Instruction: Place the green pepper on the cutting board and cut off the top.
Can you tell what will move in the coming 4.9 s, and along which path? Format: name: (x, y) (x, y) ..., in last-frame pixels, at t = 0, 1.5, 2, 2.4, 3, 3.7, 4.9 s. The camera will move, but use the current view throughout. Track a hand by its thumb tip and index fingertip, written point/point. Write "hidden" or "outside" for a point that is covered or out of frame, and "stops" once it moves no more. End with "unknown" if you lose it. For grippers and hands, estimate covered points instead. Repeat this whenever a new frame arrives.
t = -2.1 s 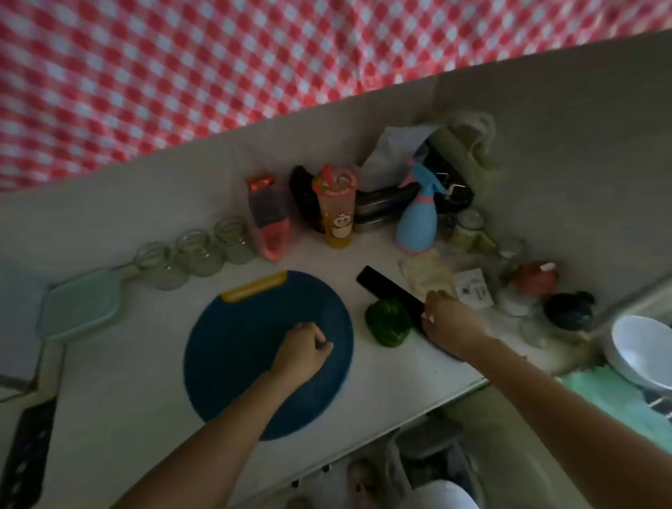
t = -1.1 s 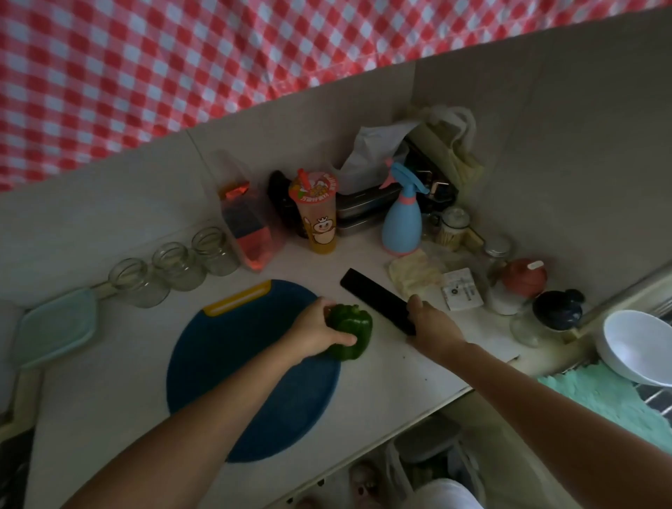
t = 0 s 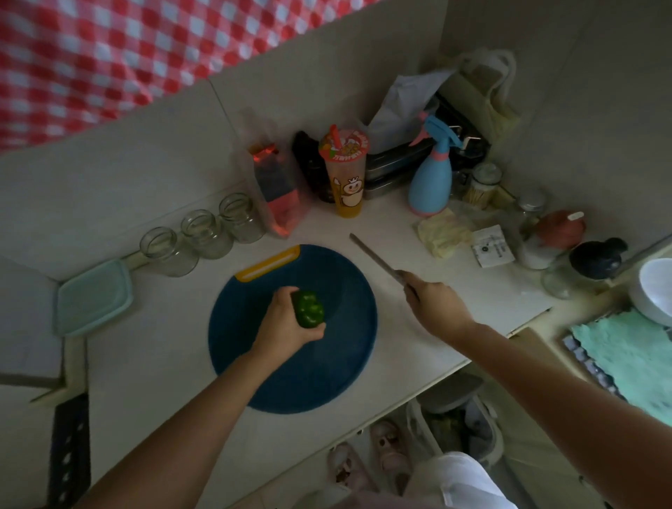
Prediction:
green bell pepper: (308, 309) (310, 300) (310, 299) (312, 297) (310, 297) (310, 299) (308, 292)
black kitchen knife: (388, 269) (361, 321) (359, 320) (356, 320) (356, 319) (361, 318) (354, 308)
left hand: (324, 325)/(299, 289) (329, 311)/(301, 290) (327, 310)/(300, 290) (325, 307)/(294, 290) (329, 301)/(289, 293) (327, 305)/(292, 289) (332, 298)/(303, 289)
right hand: (407, 285)/(396, 267) (381, 331)/(373, 320) (381, 329)/(375, 324) (387, 339)/(371, 323) (382, 337)/(371, 329) (382, 326)/(377, 327) (386, 319)/(368, 306)

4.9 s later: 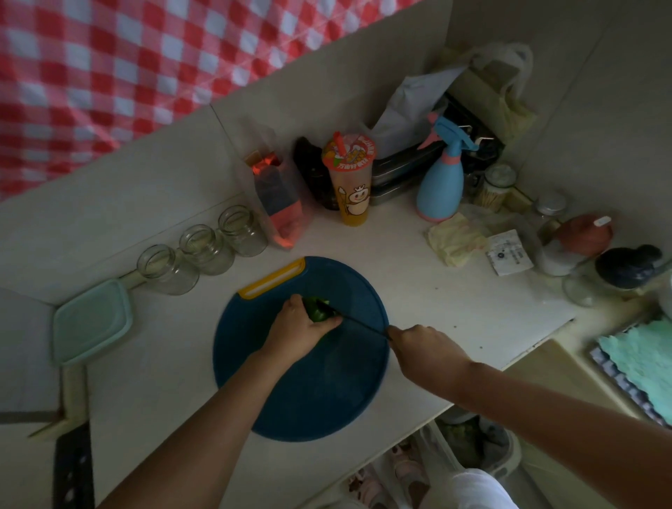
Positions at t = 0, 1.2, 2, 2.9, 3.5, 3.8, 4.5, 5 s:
green bell pepper: (316, 310) (325, 313) (311, 340) (312, 337) (314, 337) (315, 332) (316, 323) (313, 323)
black kitchen knife: (366, 326) (363, 326) (374, 356) (380, 355) (378, 358) (375, 358) (372, 352) (371, 342)
left hand: (342, 316)/(310, 306) (350, 317)/(301, 310) (317, 355)/(314, 316) (333, 351)/(312, 325) (334, 353)/(314, 328) (333, 348)/(313, 327) (334, 336)/(312, 328) (337, 332)/(312, 324)
right hand: (401, 338)/(381, 324) (386, 351)/(380, 352) (406, 366)/(388, 351) (406, 363)/(391, 343) (402, 360)/(393, 346) (400, 364)/(392, 351) (403, 367)/(388, 350) (394, 355)/(387, 345)

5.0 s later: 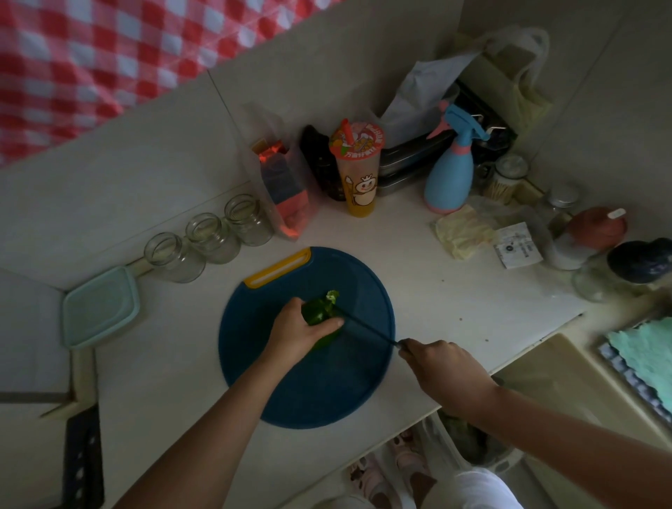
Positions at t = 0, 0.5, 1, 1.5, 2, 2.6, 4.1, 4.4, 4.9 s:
green bell pepper: (318, 312) (315, 326) (311, 329) (313, 340) (317, 344) (315, 348) (325, 339) stops
black kitchen knife: (376, 332) (400, 317) (390, 334) (381, 358) (386, 360) (382, 367) (381, 367) (380, 363) (388, 357)
left hand: (342, 321)/(317, 314) (338, 341)/(316, 318) (332, 342)/(311, 317) (340, 356)/(305, 328) (337, 356)/(317, 319) (333, 366)/(320, 330) (344, 353)/(321, 334) (346, 343)/(317, 330) (341, 350)/(320, 322)
right hand: (398, 345)/(392, 335) (415, 333)/(414, 338) (409, 338)/(410, 333) (405, 368)/(398, 352) (415, 369)/(403, 354) (407, 375)/(396, 358) (421, 387)/(400, 363) (416, 383)/(396, 355) (411, 365)/(407, 354)

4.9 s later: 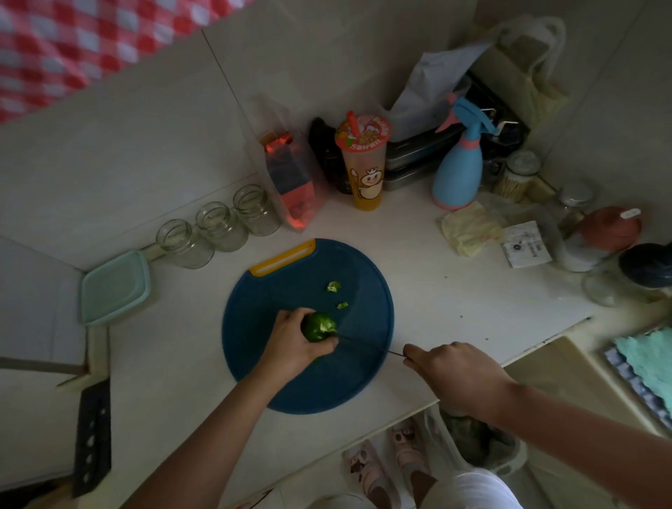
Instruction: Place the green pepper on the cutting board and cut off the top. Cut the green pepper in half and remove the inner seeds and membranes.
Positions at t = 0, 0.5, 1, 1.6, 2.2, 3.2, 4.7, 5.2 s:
black kitchen knife: (382, 349) (380, 348) (377, 351) (372, 344) (372, 343) (370, 347) (394, 260) (395, 260)
left hand: (337, 340)/(319, 312) (340, 344)/(320, 306) (335, 338)/(320, 309) (336, 332)/(317, 321) (337, 323)/(315, 318) (337, 333)/(314, 325) (328, 351)/(305, 315) (326, 351)/(303, 316)
right hand: (404, 358)/(402, 348) (401, 360)/(400, 350) (405, 362)/(390, 345) (414, 364)/(387, 337) (397, 365)/(386, 345) (405, 370)/(386, 343) (378, 280)/(368, 255) (361, 319)/(354, 318)

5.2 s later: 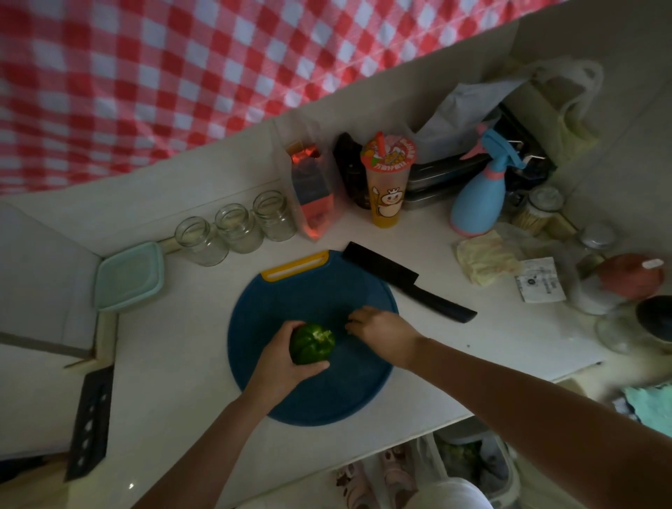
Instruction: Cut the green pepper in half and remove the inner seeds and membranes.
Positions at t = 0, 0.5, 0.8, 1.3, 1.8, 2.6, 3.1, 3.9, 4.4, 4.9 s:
green bell pepper: (312, 344) (314, 342) (331, 330) (371, 319) (431, 343) (466, 380) (467, 378) (417, 344) (326, 329) (333, 314)
black kitchen knife: (407, 282) (407, 282) (407, 282) (407, 282) (407, 282) (407, 282) (407, 282) (407, 282) (398, 276) (371, 269)
green pepper stem trimmings: (356, 307) (369, 313) (377, 316) hidden hidden hidden hidden hidden hidden hidden
left hand: (330, 365)/(310, 327) (333, 362)/(312, 324) (348, 354)/(330, 313) (382, 338)/(368, 298) (438, 367)/(436, 326) (465, 407)/(478, 361) (468, 405)/(475, 356) (423, 373)/(422, 326) (339, 349)/(324, 315) (344, 322)/(320, 294)
right hand: (368, 336)/(360, 335) (356, 325)/(348, 319) (366, 304)/(361, 314) (382, 314)/(389, 313) (449, 345)/(453, 353) (533, 496)/(538, 506) (552, 489)/(545, 494) (493, 339)/(492, 334) (418, 296)/(412, 272) (385, 285)/(391, 283)

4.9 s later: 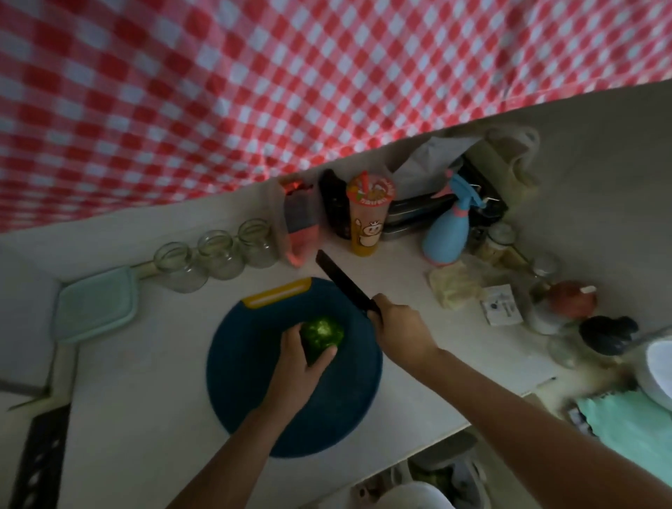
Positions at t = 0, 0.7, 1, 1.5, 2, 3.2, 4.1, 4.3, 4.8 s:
green bell pepper: (321, 338) (315, 338) (321, 331) (324, 338) (323, 341) (316, 341) (326, 340) (325, 341) (299, 351)
black kitchen knife: (357, 294) (333, 330) (337, 329) (331, 338) (332, 352) (320, 343) (326, 333) (332, 335) (326, 344)
left hand: (333, 346)/(308, 319) (326, 335)/(318, 326) (329, 329)/(326, 329) (314, 329)/(316, 333) (311, 332)/(306, 333) (306, 334)/(306, 336) (324, 332)/(309, 323) (325, 335)/(312, 324) (287, 344)/(297, 346)
right hand: (371, 309)/(375, 308) (355, 358)/(362, 360) (348, 361)/(353, 359) (341, 368)/(345, 362) (354, 431)/(351, 387) (345, 381)/(336, 349) (344, 376)/(344, 352) (341, 379)/(343, 345) (346, 382)/(346, 349)

